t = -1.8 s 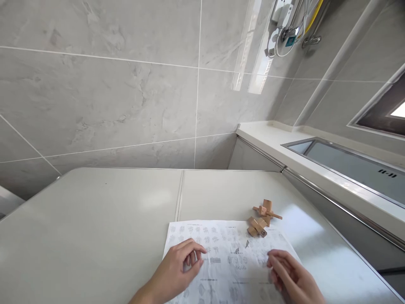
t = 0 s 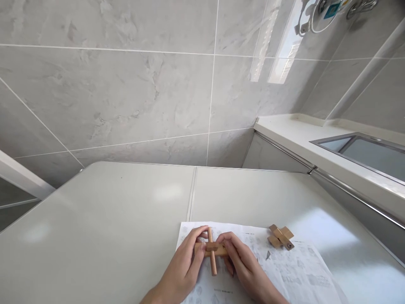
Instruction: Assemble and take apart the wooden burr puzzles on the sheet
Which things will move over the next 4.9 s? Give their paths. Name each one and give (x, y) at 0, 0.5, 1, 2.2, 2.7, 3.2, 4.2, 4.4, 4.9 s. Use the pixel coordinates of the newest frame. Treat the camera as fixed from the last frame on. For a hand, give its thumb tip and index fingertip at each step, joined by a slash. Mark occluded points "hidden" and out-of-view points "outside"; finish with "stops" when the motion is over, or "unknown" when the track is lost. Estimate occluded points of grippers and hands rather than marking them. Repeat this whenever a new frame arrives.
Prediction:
flat slotted wooden burr puzzle: (212, 249) (212, 251) (213, 255) (212, 254) (211, 254) (218, 268) (213, 251) (212, 255) (203, 258)
flat notched wooden slat: hidden hidden hidden hidden hidden hidden (238, 249) (235, 250) (227, 246)
left hand: (204, 243)/(210, 228) (205, 242)/(212, 230) (222, 281)/(213, 232) (218, 286)/(212, 230) (213, 283)/(211, 229) (220, 286)/(220, 243) (212, 268)/(209, 248) (214, 253)/(211, 245) (200, 230)/(196, 235)
right hand: (227, 239)/(216, 247) (220, 244)/(216, 252) (223, 252)/(218, 254) (223, 255)/(217, 253) (224, 255)/(216, 260) (236, 285)/(216, 240) (248, 251)/(227, 228) (243, 250)/(226, 229) (223, 260)/(226, 229)

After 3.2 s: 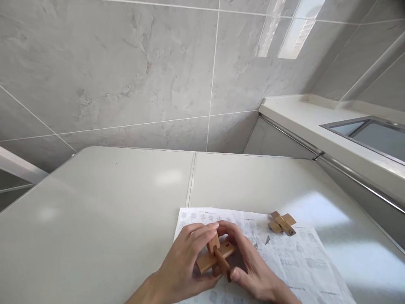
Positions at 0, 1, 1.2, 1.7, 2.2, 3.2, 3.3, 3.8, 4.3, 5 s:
flat slotted wooden burr puzzle: (216, 255) (210, 238) (209, 242) (199, 245) (196, 241) (204, 224) stops
flat notched wooden slat: hidden (237, 236) (233, 238) (224, 233) (216, 237) (217, 240) stops
left hand: (217, 270)/(218, 232) (209, 255)/(207, 236) (212, 241)/(208, 232) (197, 218)/(192, 222) (191, 215)/(187, 218) (194, 219)/(195, 223) (194, 220)/(195, 223) (194, 218)/(195, 219) (196, 223)/(200, 223) (195, 222)/(204, 225)
right hand: (235, 276)/(214, 227) (248, 239)/(226, 215) (243, 238)/(224, 216) (221, 247)/(224, 216) (216, 249)/(217, 218) (214, 246)/(214, 220) (214, 246)/(214, 220) (216, 245)/(214, 216) (213, 245)/(209, 218) (214, 243)/(208, 219)

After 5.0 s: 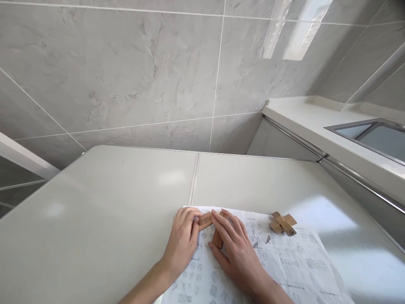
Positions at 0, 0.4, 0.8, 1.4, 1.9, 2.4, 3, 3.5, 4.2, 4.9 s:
flat slotted wooden burr puzzle: (205, 220) (204, 222) (200, 227) (201, 272) (206, 263) (208, 264) (209, 274) (212, 237) (217, 242) (214, 248)
flat notched wooden slat: hidden hidden hidden (211, 248) (217, 243) (221, 246) (248, 233) (242, 245) (235, 241) (228, 251)
left hand: (197, 218)/(206, 222) (195, 220)/(205, 222) (196, 221)/(202, 225) (203, 247)/(205, 232) (206, 247)/(208, 235) (207, 243)/(206, 239) (210, 249)/(207, 239) (215, 221)/(217, 216) (228, 250)/(225, 217) (230, 254)/(226, 218)
right hand: (215, 240)/(210, 216) (213, 239)/(208, 218) (199, 228)/(203, 231) (212, 232)/(211, 243) (215, 228)/(210, 233) (218, 228)/(213, 235) (242, 216)/(240, 221) (236, 226)/(235, 219) (234, 225)/(231, 218) (230, 239)/(221, 230)

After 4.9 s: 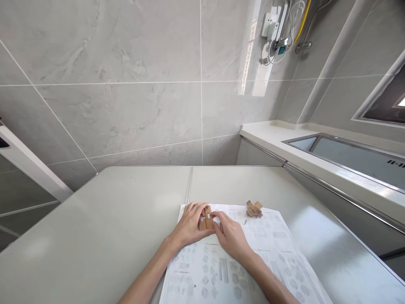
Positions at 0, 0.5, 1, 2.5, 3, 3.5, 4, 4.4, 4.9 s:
flat slotted wooden burr puzzle: (202, 220) (187, 209) (188, 210) (176, 214) stops
flat notched wooden slat: (209, 220) (190, 207) hidden (181, 210) stops
flat notched wooden slat: (212, 222) (192, 206) hidden (185, 206) stops
chunky wooden burr puzzle: (254, 209) (254, 209) (254, 209) (230, 202) (213, 222) (208, 214) (212, 219) stops
left hand: (216, 231)/(212, 207) (197, 212)/(191, 198) (197, 212)/(196, 200) (216, 223)/(218, 221) (208, 212)/(219, 224) (208, 221)/(207, 200) (211, 228)/(211, 203) (210, 230)/(210, 203) (219, 232)/(207, 202)
right hand: (217, 222)/(210, 217) (217, 222)/(213, 216) (224, 210)/(227, 206) (229, 206)/(230, 209) (215, 227)/(216, 236) (216, 215)/(214, 230) (212, 226)/(213, 239) (212, 227)/(215, 240) (217, 216)/(217, 226)

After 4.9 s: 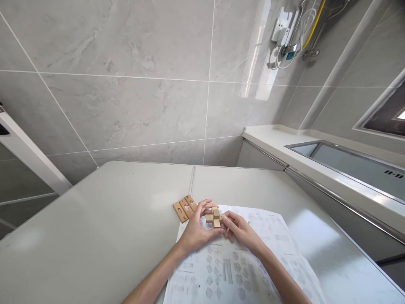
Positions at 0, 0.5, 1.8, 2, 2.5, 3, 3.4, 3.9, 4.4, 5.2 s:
chunky wooden burr puzzle: (214, 218) (216, 220) (217, 220) (217, 218) (221, 220) (210, 207) (210, 209) (213, 211) (215, 211) (211, 214)
left hand: (224, 231)/(212, 201) (222, 235)/(217, 204) (229, 237)/(219, 205) (227, 230)/(221, 208) (219, 218)/(223, 216) (208, 204)/(211, 213) (207, 203)/(208, 214) (212, 209)/(214, 219) (216, 218)/(221, 215) (218, 220)/(214, 209)
right hand: (223, 215)/(222, 225) (218, 230)/(219, 242) (214, 232)/(213, 220) (213, 233)/(213, 216) (214, 230)/(214, 215) (212, 232)/(216, 214) (213, 234)/(216, 218) (219, 219)/(217, 220) (221, 217)/(219, 211) (232, 208)/(228, 213)

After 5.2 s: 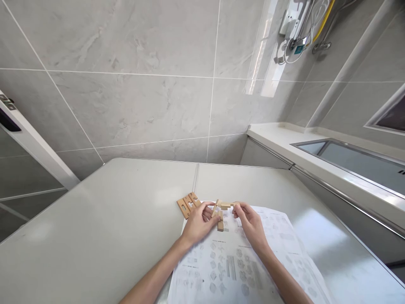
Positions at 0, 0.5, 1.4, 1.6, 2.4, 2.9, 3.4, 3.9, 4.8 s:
chunky wooden burr puzzle: (215, 211) (213, 218) (215, 224) (216, 225) (216, 227) (217, 227) (210, 222) (209, 222) (213, 222)
notched wooden block: (220, 223) (220, 223) (220, 223) (222, 226) (222, 226) (220, 225) (191, 220) (183, 221) (183, 225)
notched wooden block: (226, 205) (228, 220) (228, 223) (228, 223) (228, 226) (224, 225) (195, 218) (187, 218) (189, 221)
left hand: (222, 216)/(217, 206) (217, 222)/(219, 212) (229, 243)/(226, 210) (229, 244)/(226, 210) (229, 246)/(225, 212) (227, 239)/(226, 212) (196, 226)/(191, 206) (189, 223)/(178, 207) (196, 214)/(193, 195)
right hand: (236, 205)/(232, 210) (233, 210)/(231, 217) (229, 210)/(228, 215) (229, 210)/(228, 215) (228, 212)/(227, 218) (226, 213)/(224, 217) stops

